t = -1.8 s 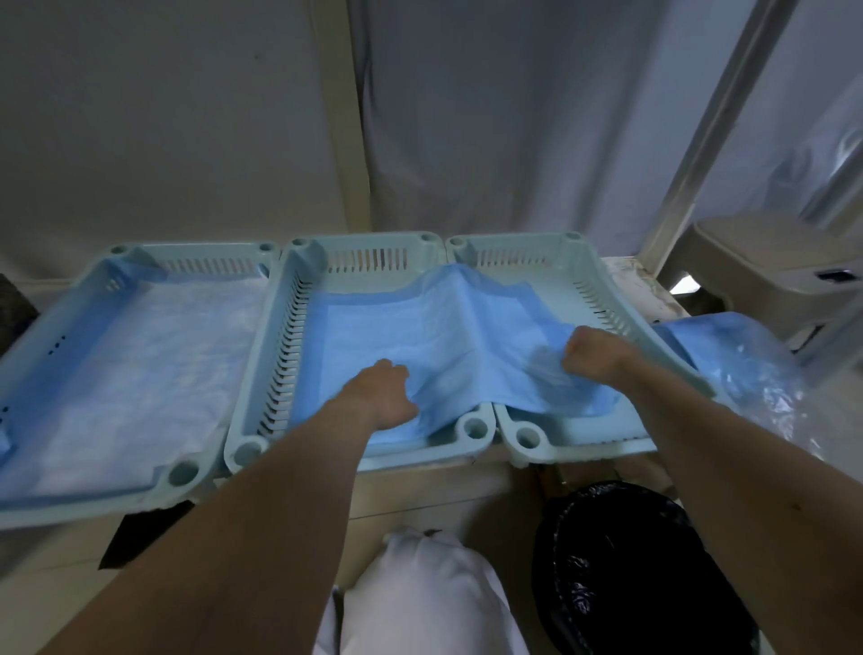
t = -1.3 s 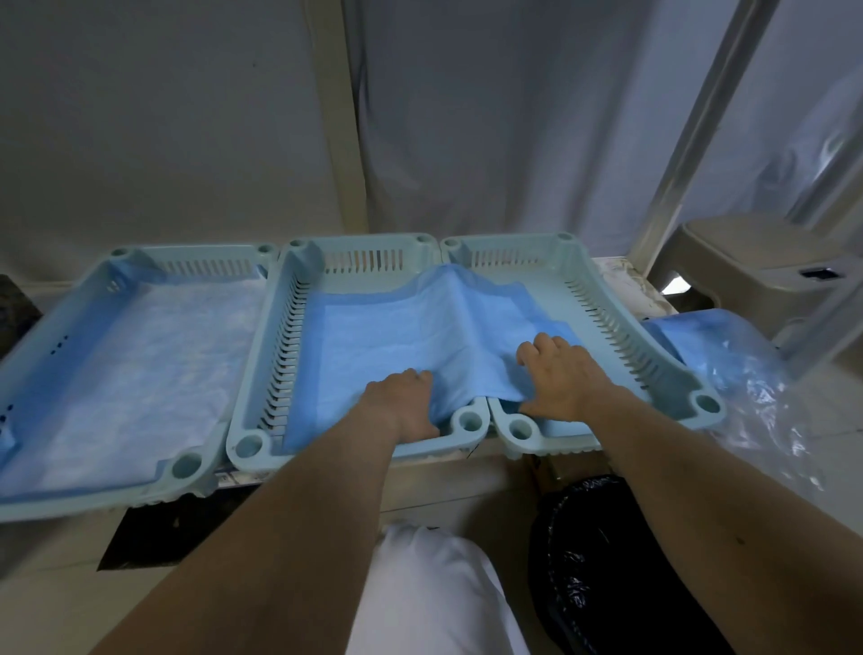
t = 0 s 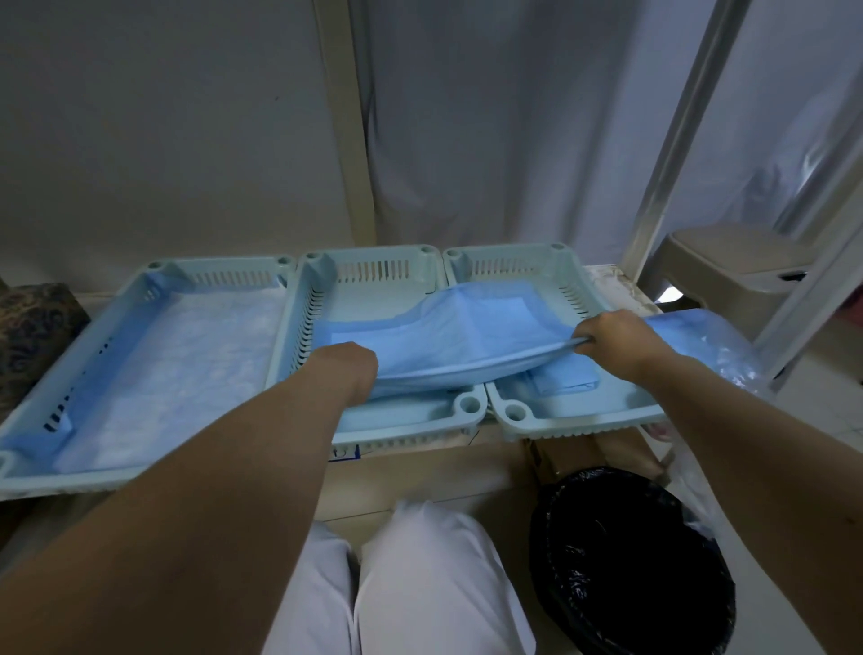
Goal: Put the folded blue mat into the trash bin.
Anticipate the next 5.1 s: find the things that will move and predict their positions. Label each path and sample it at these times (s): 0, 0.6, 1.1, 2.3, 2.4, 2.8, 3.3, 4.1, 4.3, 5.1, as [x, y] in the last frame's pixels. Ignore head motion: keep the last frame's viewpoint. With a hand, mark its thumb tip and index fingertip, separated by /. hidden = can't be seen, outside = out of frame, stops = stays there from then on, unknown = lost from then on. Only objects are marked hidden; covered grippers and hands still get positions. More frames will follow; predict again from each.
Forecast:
blue disposable mat: [458, 340] [436, 325] [434, 329] [439, 333] [437, 334] [440, 331] [438, 334] [443, 318] [444, 314] [499, 335]
left hand: [350, 376]/[352, 383] [330, 301]/[328, 301] [349, 326]/[334, 302] [437, 315]/[428, 298] [434, 325]/[422, 308] [436, 325]/[426, 307] [435, 325]/[426, 309] [456, 317]/[449, 300] [473, 316]/[467, 300] [516, 342]/[508, 325]
right hand: [580, 340]/[575, 343] [527, 267]/[527, 263] [514, 293]/[520, 284] [440, 286]/[447, 269] [434, 296]/[441, 279] [484, 303]/[483, 300] [517, 308]/[545, 310] [505, 285]/[517, 286] [523, 256]/[529, 263] [592, 304]/[613, 307]

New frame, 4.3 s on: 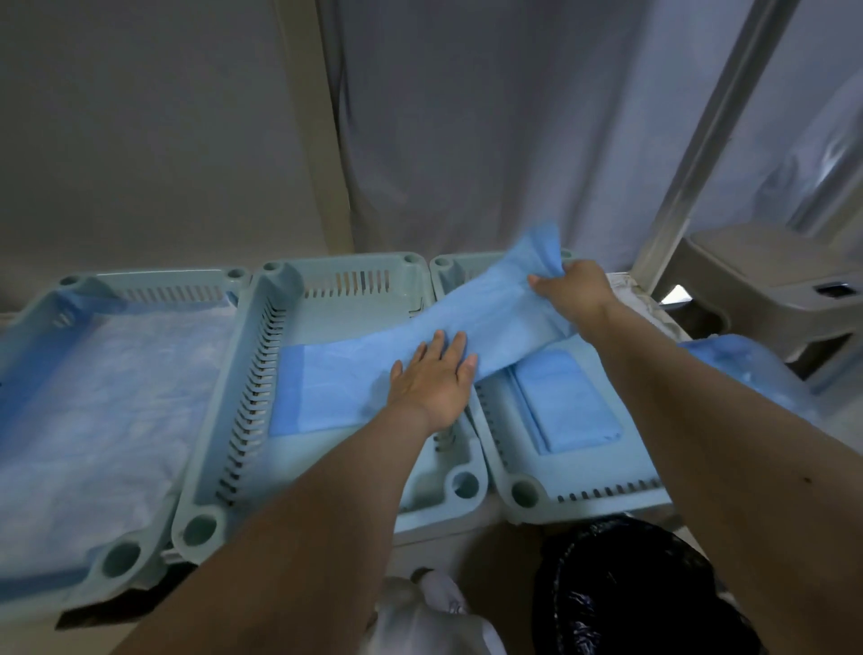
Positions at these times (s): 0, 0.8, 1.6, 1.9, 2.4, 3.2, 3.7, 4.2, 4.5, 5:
blue disposable mat: [431, 348] [500, 374] [466, 379] [462, 378] [457, 375] [463, 375] [515, 355] [529, 376] [513, 382] [487, 376]
left hand: [469, 355]/[461, 330] [523, 390]/[511, 361] [512, 404]/[500, 374] [509, 402]/[498, 371] [505, 403]/[500, 367] [496, 392]/[481, 360] [536, 383]/[513, 351] [526, 393]/[505, 357] [522, 397]/[503, 360] [506, 406]/[494, 357]
right hand: [530, 277]/[539, 287] [615, 336]/[639, 339] [512, 367]/[535, 381] [540, 326]/[540, 341] [496, 400]/[498, 354] [533, 365]/[554, 374] [610, 312]/[626, 320] [638, 336]/[654, 324] [609, 350]/[611, 333] [511, 370]/[528, 365]

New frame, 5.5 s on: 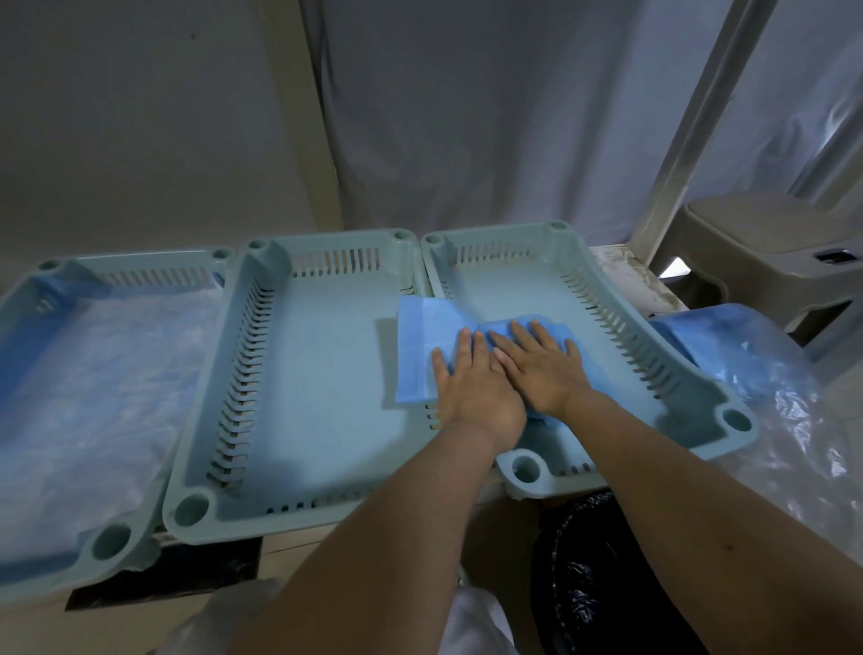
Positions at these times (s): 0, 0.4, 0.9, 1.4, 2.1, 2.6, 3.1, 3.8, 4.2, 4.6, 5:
blue disposable mat: [479, 354] [482, 354] [490, 351] [566, 351] [516, 359] [528, 360] [535, 341] [547, 362] [541, 366] [545, 364] [568, 346]
left hand: [506, 387]/[492, 337] [504, 389]/[492, 340] [503, 380]/[485, 338] [556, 385]/[530, 351] [508, 403]/[497, 373] [502, 392]/[494, 345] [507, 380]/[497, 338] [513, 375]/[505, 335] [518, 375]/[507, 337] [509, 380]/[504, 345] [433, 394]/[437, 368]
right hand: [498, 352]/[493, 328] [494, 365]/[495, 333] [526, 346]/[555, 346] [615, 306]/[638, 297] [532, 338]/[525, 335] [559, 321]/[575, 316] [537, 317]/[555, 322] [520, 352]/[525, 322] [519, 356]/[524, 324] [518, 344]/[526, 327] [449, 317]/[463, 326]

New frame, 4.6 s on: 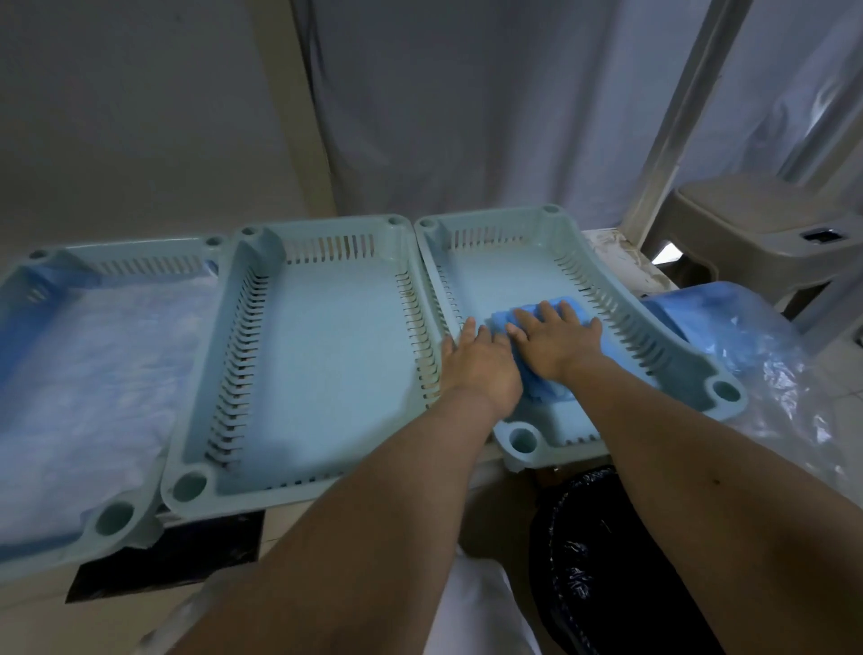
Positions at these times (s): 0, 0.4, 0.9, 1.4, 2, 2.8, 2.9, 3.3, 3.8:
blue disposable mat: [539, 347] [562, 329] stops
blue mat with white lining: [101, 385] [101, 385] [101, 385] [130, 369] [150, 364] [178, 342] [179, 342] [171, 336] [162, 335]
left hand: [505, 358]/[499, 325] [431, 370]/[433, 346] [124, 435]/[136, 407] outside outside [40, 427]/[27, 432] [20, 409]/[25, 401] [42, 386]/[25, 368] [55, 366]/[72, 383]
right hand: [514, 324]/[521, 308] [445, 296]/[458, 306] [183, 376]/[190, 372] [15, 463]/[30, 478] outside [123, 297]/[122, 316] [119, 307]/[119, 318] [104, 308]/[112, 312] [88, 313]/[105, 329]

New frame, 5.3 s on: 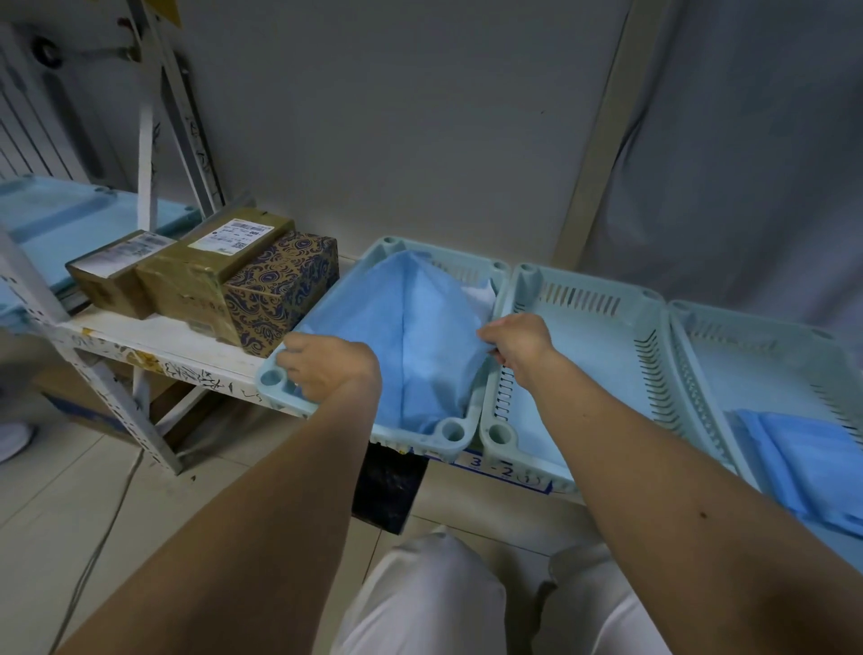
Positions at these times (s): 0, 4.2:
blue mat with white lining: [402, 340] [560, 391]
left hand: [338, 352]/[293, 341] [451, 305]/[439, 289]
right hand: [484, 338]/[488, 338] [705, 330]/[716, 327]

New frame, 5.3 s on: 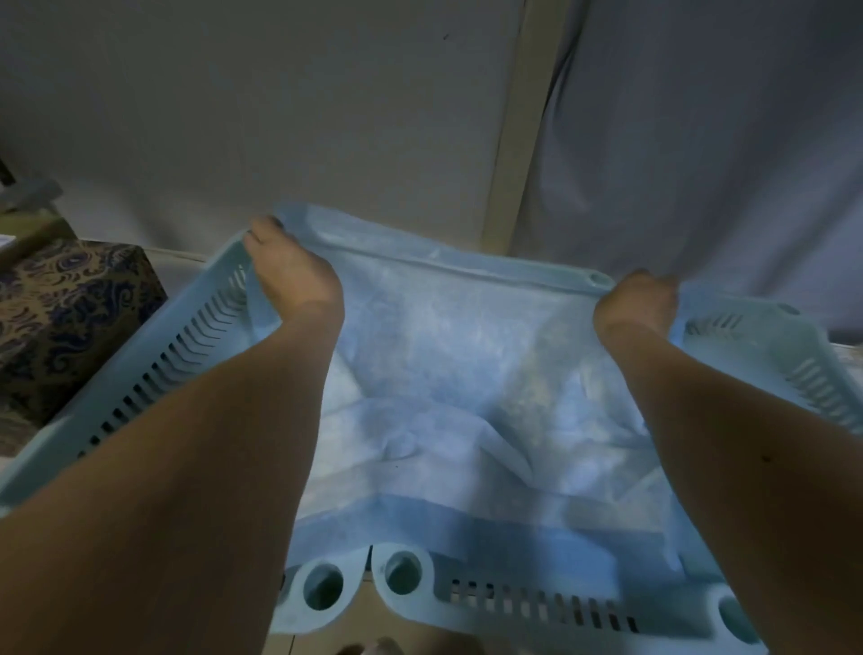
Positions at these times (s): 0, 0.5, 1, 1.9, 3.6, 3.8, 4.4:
blue mat with white lining: [472, 398] [469, 414] [467, 424] [532, 447] [309, 441] [381, 420] [492, 388]
left hand: [278, 247]/[269, 224] [313, 308]/[290, 236] [249, 431]/[233, 432] [311, 302]/[309, 336] unknown
right hand: [626, 292]/[644, 284] [587, 332]/[608, 286] [481, 384]/[482, 388] [382, 399]/[381, 430] outside/[32, 457] [143, 391]/[147, 378] [578, 434]/[594, 420]

